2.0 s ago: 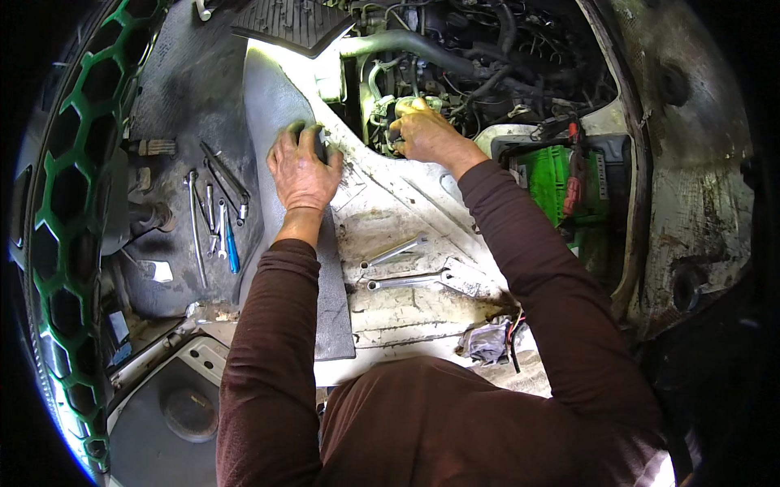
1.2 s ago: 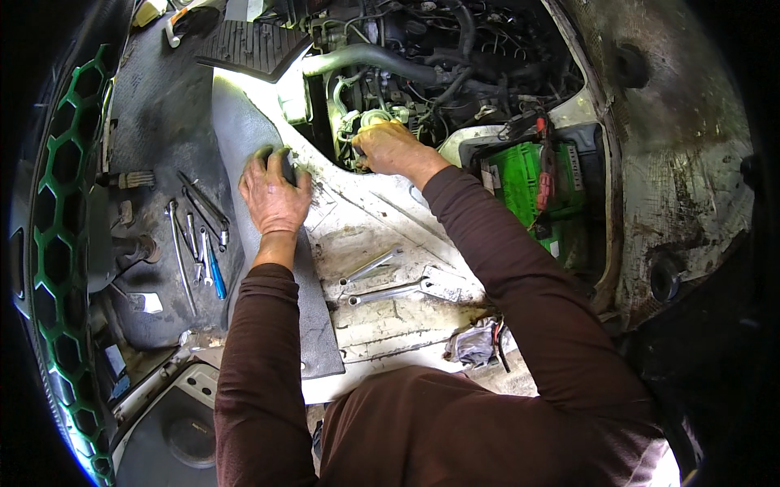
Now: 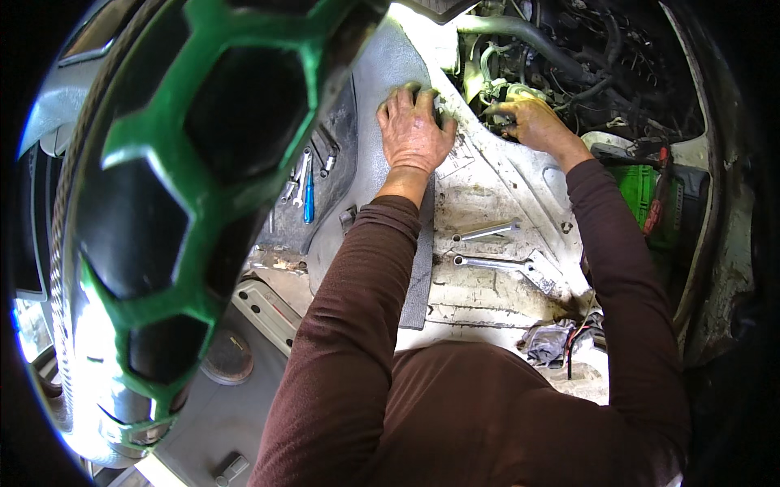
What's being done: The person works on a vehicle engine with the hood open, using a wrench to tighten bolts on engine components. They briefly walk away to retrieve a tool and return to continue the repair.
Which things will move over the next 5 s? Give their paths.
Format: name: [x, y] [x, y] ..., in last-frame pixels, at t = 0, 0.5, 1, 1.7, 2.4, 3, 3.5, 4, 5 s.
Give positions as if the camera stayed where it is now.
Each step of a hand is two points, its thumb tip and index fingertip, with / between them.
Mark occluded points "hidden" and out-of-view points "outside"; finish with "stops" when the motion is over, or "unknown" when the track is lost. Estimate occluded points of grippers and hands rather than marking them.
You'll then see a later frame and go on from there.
right hand: [503, 132]/[501, 113] [507, 131]/[502, 113] [505, 125]/[500, 107] [503, 131]/[498, 114] [507, 132]/[504, 116] [505, 128]/[501, 112] [503, 127]/[500, 111] [504, 126]/[500, 115] [537, 130]/[538, 128]

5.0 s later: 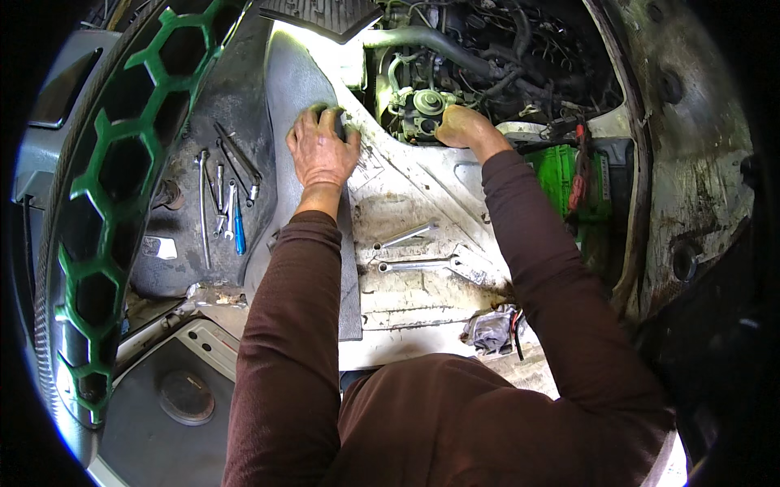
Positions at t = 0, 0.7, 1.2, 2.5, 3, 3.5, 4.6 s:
short black rubber hose piece: hidden hidden hidden hidden [462, 373] [521, 369] hidden
small dark round part: [340, 127] [339, 123] [341, 121] [334, 120] [327, 116] [339, 255] hidden
left hand: [352, 130]/[334, 109] [348, 127]/[331, 108] [351, 127]/[334, 108] [345, 125]/[329, 106] [339, 119]/[326, 101] [350, 264]/[326, 240] outside
right hand: [446, 131]/[448, 129] [440, 131]/[443, 128] [444, 129]/[447, 127] [418, 131]/[444, 122] [454, 381]/[462, 364] [513, 382]/[515, 367] unknown

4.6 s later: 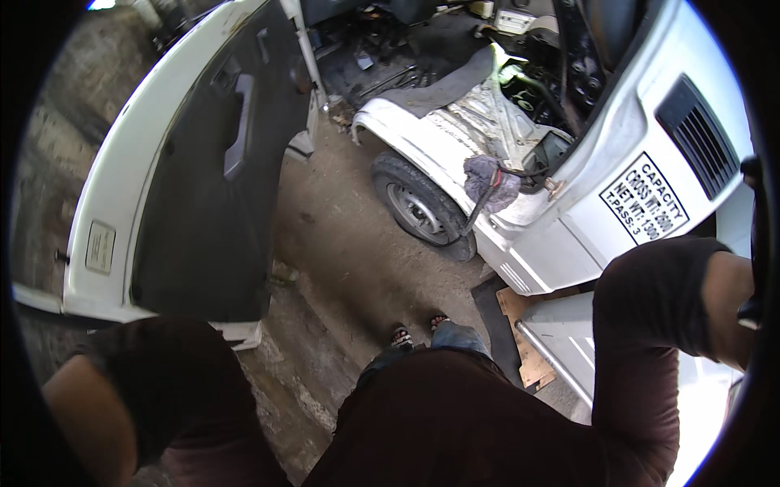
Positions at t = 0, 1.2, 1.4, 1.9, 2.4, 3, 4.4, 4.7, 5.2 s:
white van door with grey inner panel: [201, 183] [201, 183] [201, 183] [199, 182] [238, 168] [414, 89] [572, 158] stops
short black rubber hose piece: hidden hidden hidden [256, 176] [404, 288] hidden [294, 141] [277, 123] [310, 87]
small dark round part: hidden hidden hidden [107, 346] hidden hidden [236, 181] hidden hidden

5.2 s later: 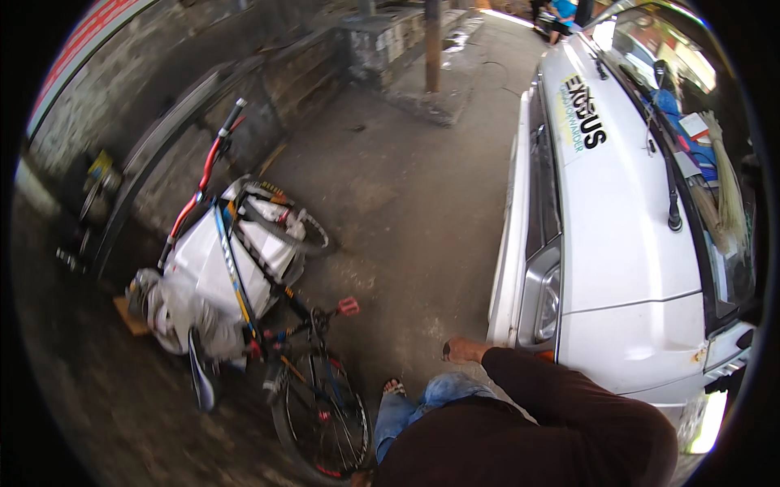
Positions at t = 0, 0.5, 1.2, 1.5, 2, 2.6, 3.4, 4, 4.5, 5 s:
short black rubber hose piece: [446, 349] [471, 273] [491, 188] [494, 157] [511, 95] [517, 89] [508, 50] [469, 16] [458, 8] outside
small dark round part: hidden hidden hidden [404, 108] [424, 80] [441, 58] [441, 33] hidden hidden hidden
left hand: [367, 461]/[364, 460] [334, 287]/[330, 290] [374, 162]/[371, 167] [408, 108]/[406, 112] [427, 112]/[423, 116] [445, 57]/[442, 61] [444, 32]/[442, 35] [444, 29]/[442, 33] [410, 8]/[408, 11] outside/[405, 1]
right hand: [442, 356]/[444, 356] [453, 259]/[460, 266] [485, 184]/[486, 193] [489, 153]/[489, 161] [508, 94]/[510, 99] [512, 87]/[514, 91] [503, 49]/[505, 51] [468, 16]/[468, 18] [456, 8]/[457, 10] outside

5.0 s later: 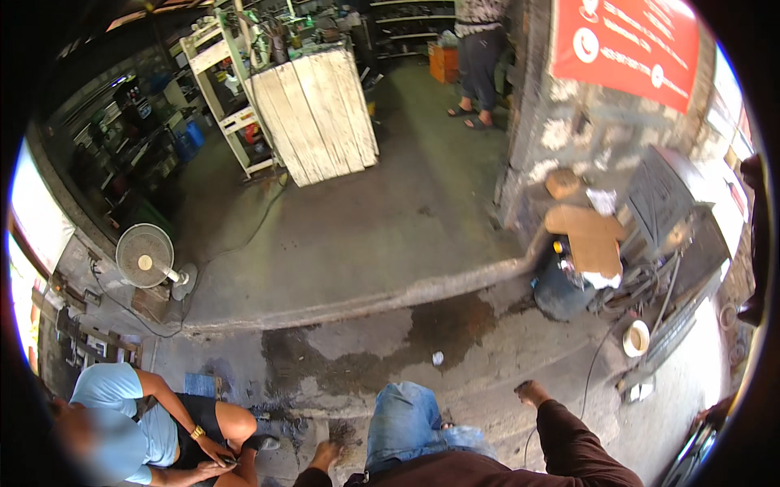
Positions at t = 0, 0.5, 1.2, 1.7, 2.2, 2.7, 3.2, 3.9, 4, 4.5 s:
short black rubber hose piece: [522, 388] [520, 323] [457, 108] [404, 52] [369, 21] [345, 3] hidden hidden hidden hidden
small dark round part: hidden hidden [302, 225] [353, 84] [376, 53] hidden hidden [443, 69] [440, 69] [447, 89]
slim metal tool: hidden hidden hidden hidden [302, 36] [302, 36] [274, 36] [268, 24] [268, 20] hidden
left hand: [344, 450]/[341, 448] [335, 372]/[332, 377] [313, 220]/[314, 229] [360, 80]/[358, 87] [382, 49]/[378, 56] [377, 98]/[380, 102] [430, 80]/[432, 85] [442, 65]/[445, 71] [437, 65]/[441, 71] [440, 87]/[445, 93]
right hand: [518, 398]/[517, 393] [517, 330]/[515, 329] [450, 106]/[456, 116] [467, 135]/[470, 139] [431, 70]/[438, 74] [345, 3]/[345, 5] [290, 29]/[287, 30] [273, 25]/[270, 23] [275, 19]/[272, 18] outside

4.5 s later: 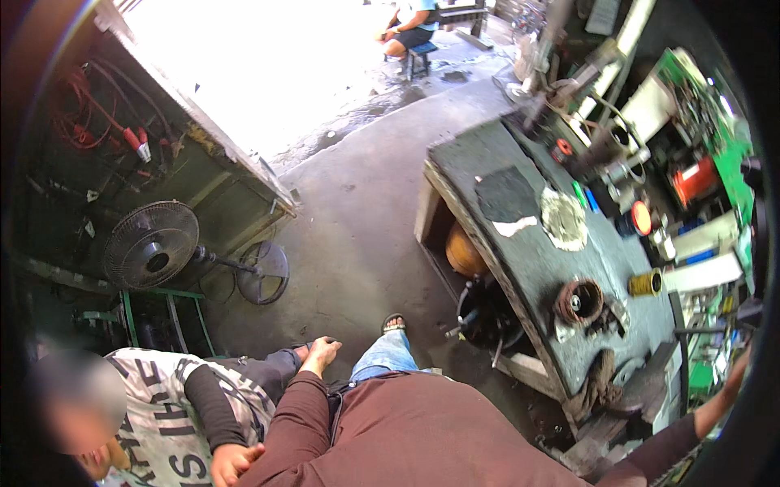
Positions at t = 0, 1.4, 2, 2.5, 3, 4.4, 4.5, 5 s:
short black rubber hose piece: hidden hidden [356, 61] [350, 82] [349, 76] [383, 45] [386, 49] hidden
small dark round part: [329, 342] hidden hidden [256, 109] hidden [319, 66] [328, 56] [361, 40]
slim metal tool: hidden [442, 165] [356, 81] [358, 100] [353, 91] [386, 56] [388, 61] [396, 79]
left hand: [338, 342]/[334, 342] [273, 184]/[273, 193] [272, 158]/[271, 165] [258, 107]/[259, 110] [279, 118]/[279, 123] [322, 64]/[322, 67] [330, 55]/[330, 58] [363, 40]/[363, 41]
right hand: [736, 340]/[739, 333] [422, 140]/[433, 148] [346, 66]/[354, 69] [344, 84]/[351, 87] [343, 77]/[348, 80] [380, 44]/[382, 48] [382, 49]/[384, 52] [390, 67]/[390, 71]

